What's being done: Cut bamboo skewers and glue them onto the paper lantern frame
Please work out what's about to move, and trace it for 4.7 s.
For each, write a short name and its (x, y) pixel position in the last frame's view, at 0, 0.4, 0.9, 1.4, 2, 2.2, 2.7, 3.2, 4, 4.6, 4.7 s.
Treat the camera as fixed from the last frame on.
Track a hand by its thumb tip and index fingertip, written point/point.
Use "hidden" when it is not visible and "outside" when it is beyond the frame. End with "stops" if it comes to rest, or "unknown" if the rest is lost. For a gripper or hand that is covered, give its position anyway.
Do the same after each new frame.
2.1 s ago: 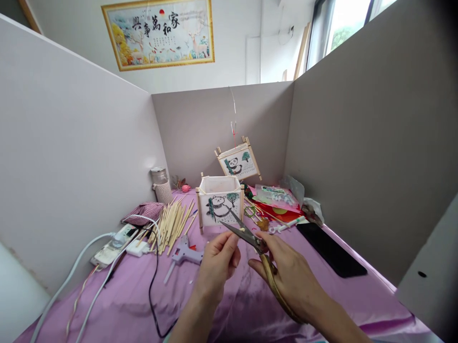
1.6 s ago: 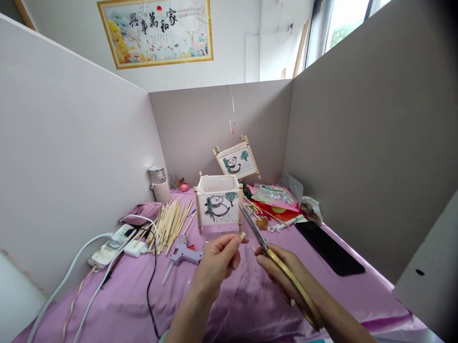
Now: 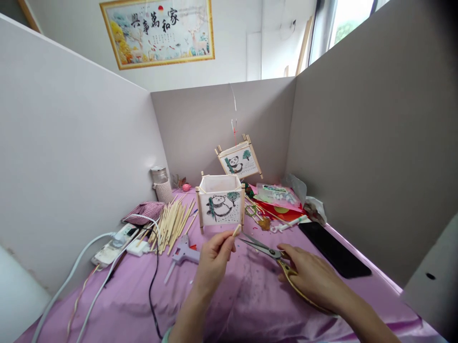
bamboo skewer: (235, 232) (241, 241) (254, 245) (253, 265) (233, 243) (229, 241) (227, 233) stops
left hand: (232, 237)/(237, 234) (237, 248)/(242, 249) (249, 248)/(254, 257) (259, 258)/(257, 262) (231, 237)/(229, 235) (226, 236)/(223, 234) (230, 235)/(227, 233) (230, 236)/(228, 235) (229, 236)/(230, 237) (228, 238)/(229, 240) (228, 238)/(228, 241)
right hand: (286, 270)/(277, 248) (292, 261)/(278, 249) (267, 249)/(261, 242) (256, 241)/(258, 252) (238, 259)/(239, 265) (235, 260)/(235, 259) (240, 253)/(241, 264) (242, 249)/(238, 255) (244, 248)/(238, 248) (244, 249)/(238, 251) (243, 250)/(238, 253)

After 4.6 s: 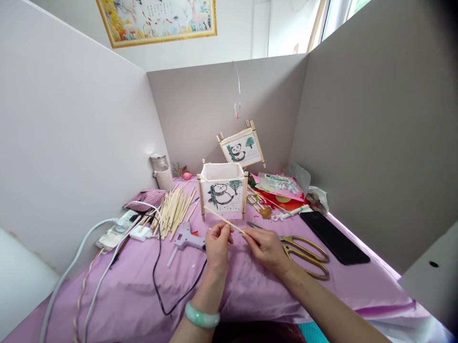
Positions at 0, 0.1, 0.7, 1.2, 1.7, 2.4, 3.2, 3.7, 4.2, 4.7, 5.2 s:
left hand: (229, 225)/(230, 227) (229, 225)/(230, 228) (230, 223)/(227, 222) (232, 223)/(229, 222) (230, 224)/(232, 225) (229, 226)/(230, 229) (227, 228)/(230, 232) (229, 226)/(232, 230) (230, 228)/(234, 234) (229, 232)/(232, 235) (230, 233)/(232, 236)
right hand: (245, 236)/(239, 237) (244, 237)/(239, 239) (245, 236)/(240, 243) (244, 237)/(239, 243) (244, 237)/(239, 242) (244, 238)/(242, 247) (244, 237)/(240, 245) (245, 237)/(244, 246) (245, 234)/(245, 243) (244, 238)/(244, 245) (243, 239)/(245, 247)

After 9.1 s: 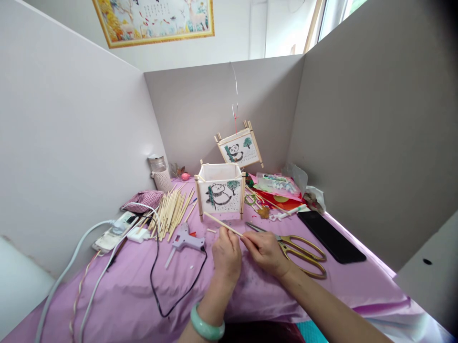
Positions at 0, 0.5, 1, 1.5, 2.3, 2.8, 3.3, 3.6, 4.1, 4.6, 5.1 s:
right hand: (243, 238)/(243, 247) (243, 238)/(242, 247) (243, 235)/(241, 244) (244, 235)/(242, 246) (244, 235)/(242, 248) (243, 237)/(244, 249) (244, 235)/(244, 247) (244, 236)/(245, 248) (244, 238)/(246, 250) (245, 233)/(243, 238) (243, 232)/(242, 236)

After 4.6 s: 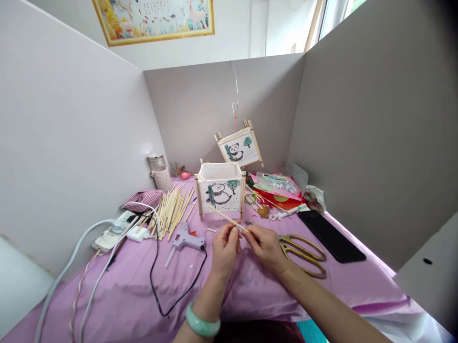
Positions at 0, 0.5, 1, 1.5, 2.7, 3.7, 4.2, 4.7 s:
bamboo skewer: (230, 220) (228, 222) (226, 222) (235, 224) (255, 240) (255, 243) stops
left hand: (237, 227)/(240, 227) (236, 227)/(239, 221) (229, 224)/(234, 219) (228, 221)/(237, 220) (259, 246)/(255, 246) (254, 247)/(260, 250) (252, 248)/(259, 254) (250, 246)/(256, 253)
right hand: (245, 232)/(243, 237) (243, 232)/(242, 235) (245, 230)/(243, 230) (256, 218)/(254, 216) (251, 218)/(254, 230) stops

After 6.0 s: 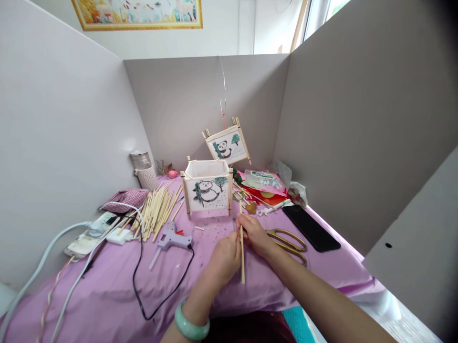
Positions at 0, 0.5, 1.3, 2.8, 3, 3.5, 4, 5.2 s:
left hand: (239, 239)/(242, 245) (241, 237)/(245, 245) (239, 237)/(243, 242) (240, 236)/(243, 235) (242, 237)/(242, 238) (239, 238)/(240, 242) (241, 237)/(241, 238) (240, 236)/(243, 241)

